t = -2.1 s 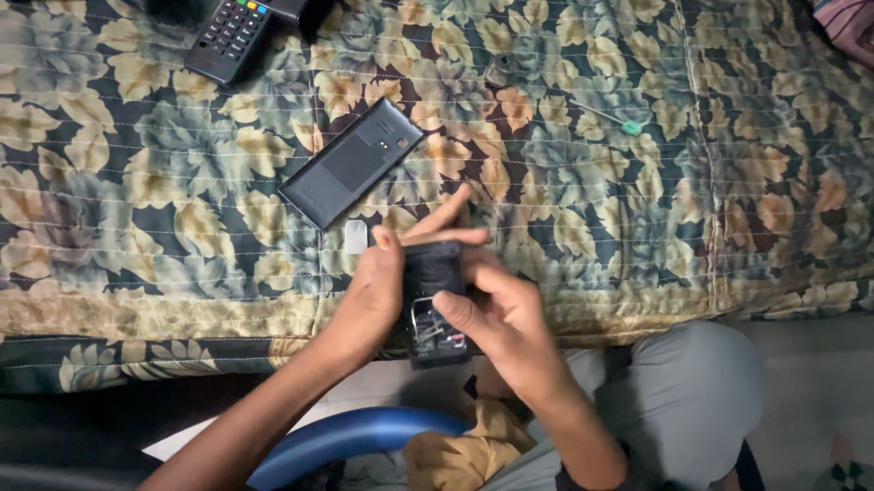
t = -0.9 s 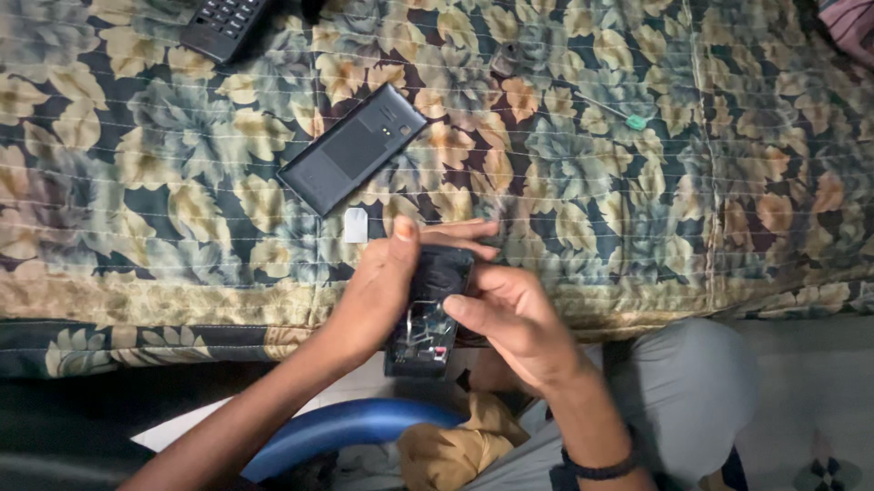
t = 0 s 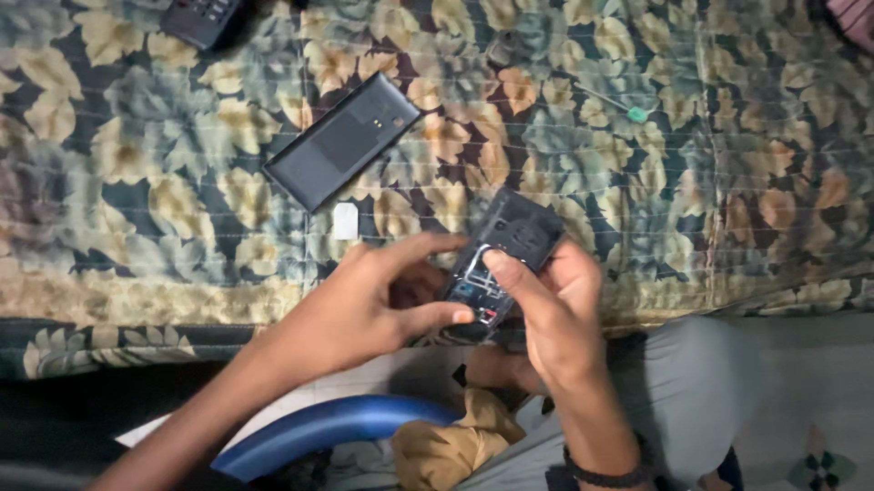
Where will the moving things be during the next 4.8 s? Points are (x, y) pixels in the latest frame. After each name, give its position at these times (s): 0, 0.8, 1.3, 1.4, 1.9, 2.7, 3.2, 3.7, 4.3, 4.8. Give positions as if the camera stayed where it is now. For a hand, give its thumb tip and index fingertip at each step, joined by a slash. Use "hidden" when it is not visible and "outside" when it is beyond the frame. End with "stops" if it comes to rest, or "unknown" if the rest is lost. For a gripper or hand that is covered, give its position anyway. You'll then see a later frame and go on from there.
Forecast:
black phone with exposed circuit board: (494, 265) (467, 263) (469, 257) (471, 255) (462, 254) (468, 263) (459, 265) (459, 262) (457, 265) (453, 252)
left hand: (470, 312)/(462, 244) (453, 265)/(438, 289) (443, 247)/(426, 282) (447, 251)/(431, 276) (446, 271)/(440, 268) (454, 272)/(436, 287) (445, 269)/(419, 279) (437, 273)/(425, 278) (436, 272)/(425, 279) (448, 286)/(428, 269)
right hand: (492, 262)/(493, 237) (493, 274)/(477, 239) (472, 277)/(469, 222) (476, 275)/(472, 220) (466, 274)/(465, 220) (486, 255)/(479, 217) (634, 163)/(635, 139) (487, 265)/(481, 193) (477, 267)/(482, 198) (474, 260)/(484, 201)

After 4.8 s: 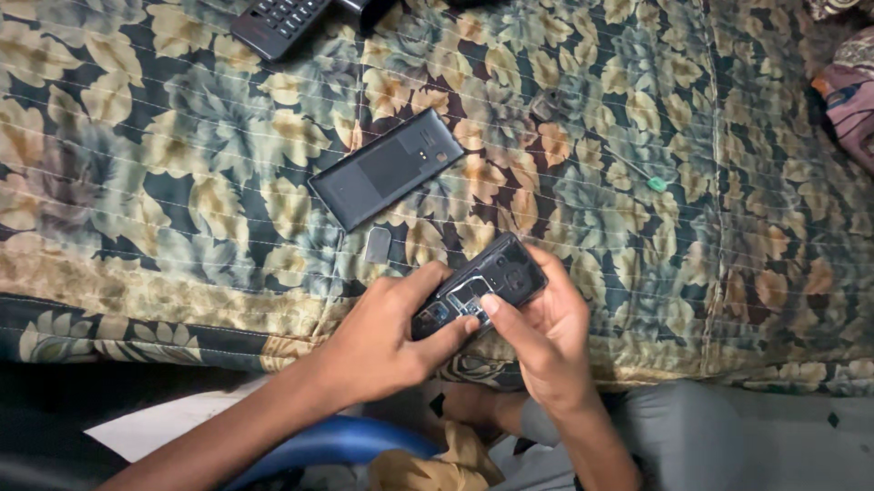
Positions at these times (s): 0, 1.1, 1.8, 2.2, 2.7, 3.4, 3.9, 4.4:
black phone with exposed circuit board: (472, 293) (474, 311) (474, 302) (473, 305) stops
left hand: (468, 326)/(448, 306) (461, 343)/(452, 309) (465, 308)/(441, 301) (465, 291)/(447, 293) (469, 300)/(447, 301) (461, 331)/(458, 293) (466, 300)/(447, 297) (466, 307)/(442, 309)
right hand: (491, 302)/(504, 247) (488, 311)/(494, 252) (489, 301)/(503, 229) (486, 299)/(496, 235) (487, 313)/(501, 235) (484, 311)/(504, 238) (484, 309)/(517, 235) (485, 320)/(509, 248)

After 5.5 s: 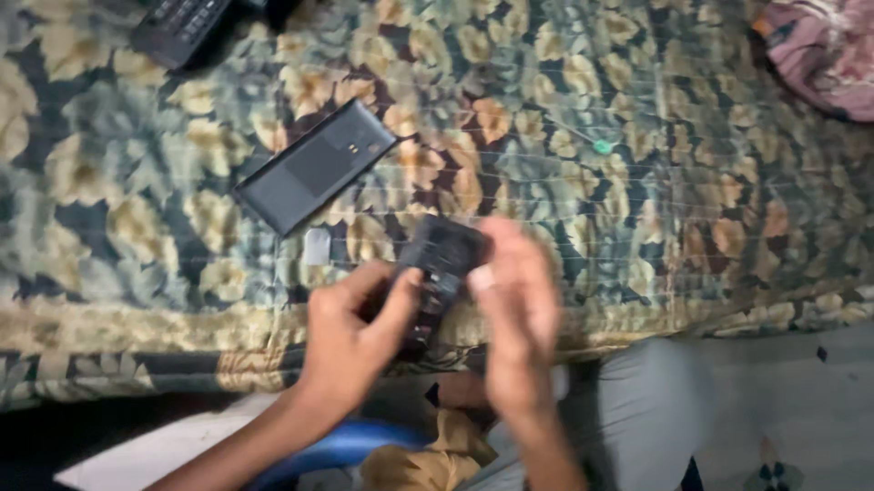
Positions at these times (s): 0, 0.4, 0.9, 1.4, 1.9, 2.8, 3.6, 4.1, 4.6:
black phone with exposed circuit board: (430, 285) (413, 266) (422, 251) (420, 251) (427, 250) (424, 252) (427, 279) stops
small green-handled screwdriver: (582, 135) (525, 185) (446, 255) (440, 255) (442, 244) (447, 223) (485, 204) stops
left hand: (413, 278)/(404, 305) (417, 312)/(416, 273) (428, 322)/(429, 262) (431, 321)/(430, 261) (430, 324)/(432, 269) (429, 323)/(427, 266) (415, 290)/(426, 290) stops
right hand: (485, 277)/(490, 233) (577, 157)/(587, 149) (455, 265)/(450, 245) (450, 264)/(446, 243) (444, 226)/(451, 227) (457, 215)/(466, 212) (439, 263)/(474, 225) (433, 270)/(470, 233) (431, 267)/(470, 228)

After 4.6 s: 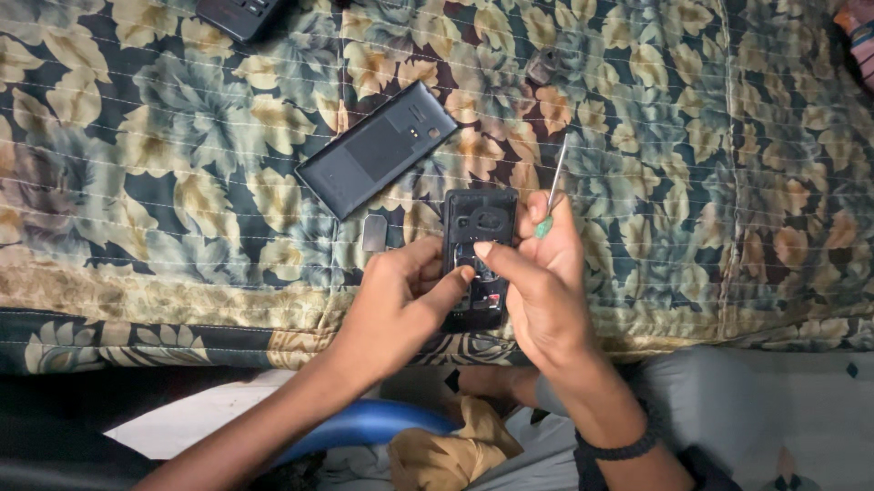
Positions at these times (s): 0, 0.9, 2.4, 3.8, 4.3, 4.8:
left hand: (468, 274)/(467, 273) (464, 263)/(449, 283) (456, 288)/(467, 281) (445, 244)/(454, 280) (443, 244)/(468, 271) (444, 249)/(454, 286)
right hand: (483, 252)/(528, 214) (494, 245)/(525, 216) (492, 254)/(527, 227) (464, 265)/(512, 226) (469, 266)/(515, 220) (461, 267)/(514, 216)

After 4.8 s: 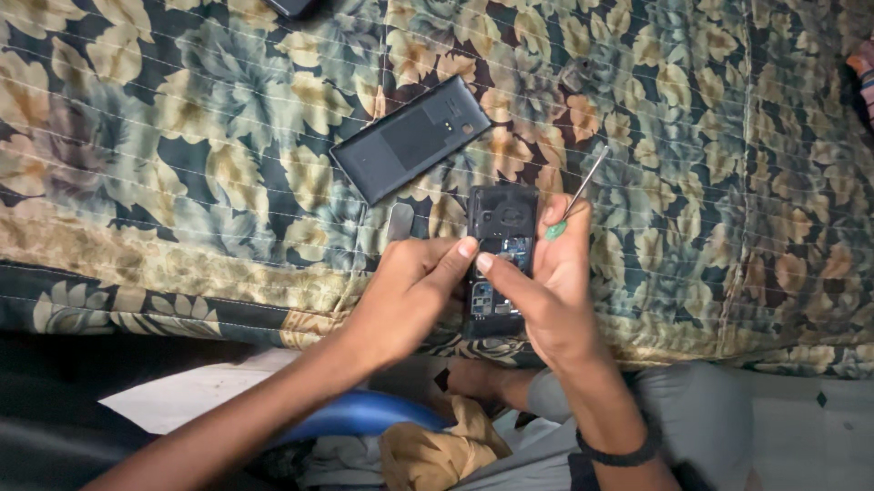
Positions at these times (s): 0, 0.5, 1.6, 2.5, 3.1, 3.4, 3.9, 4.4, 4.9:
small green-handled screwdriver: (578, 195) (572, 195) (571, 233) (570, 232) (568, 230) (579, 227) (573, 232) (573, 226) (585, 231)
left hand: (469, 245)/(472, 283) (479, 285)/(479, 292) (479, 281)/(493, 271) (480, 285)/(492, 277) (476, 284)/(490, 276) (474, 285)/(484, 279) (471, 285)/(481, 277) (478, 287)/(486, 272) (478, 291)/(482, 280)
right hand: (484, 265)/(542, 218) (483, 260)/(540, 210) (504, 287)/(545, 255) (496, 285)/(544, 254) (506, 288)/(541, 250) (506, 290)/(552, 252) (503, 274)/(545, 253) (508, 267)/(549, 253) (512, 264)/(554, 255)

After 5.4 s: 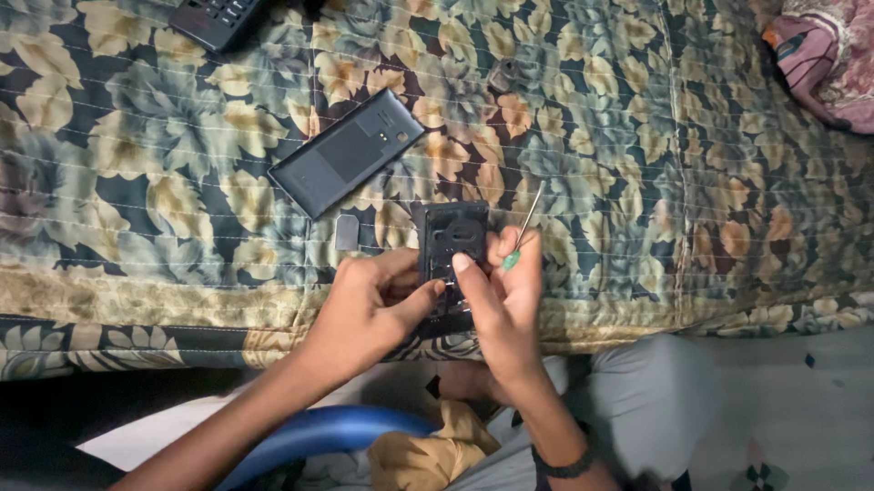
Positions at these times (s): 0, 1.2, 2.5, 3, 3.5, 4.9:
black phone with exposed circuit board: (452, 267) (451, 270) (451, 260) (444, 252) (438, 196) (438, 196)
small green-handled screwdriver: (524, 228) (525, 219) (478, 274) (539, 234) (560, 226) (500, 230)
small silver metal shield plate: (347, 232) (347, 232) (347, 232) (347, 232) (354, 195) (405, 236)
left hand: (431, 293)/(436, 283) (439, 293)/(447, 278) (436, 287)/(454, 259) (436, 264)/(437, 246) (356, 213)/(353, 176) (379, 224)/(395, 222)
right hand: (456, 261)/(494, 250) (499, 246)/(502, 239) (481, 278)/(484, 264) (554, 238)/(545, 239) (567, 234)/(560, 232) (514, 238)/(497, 245)

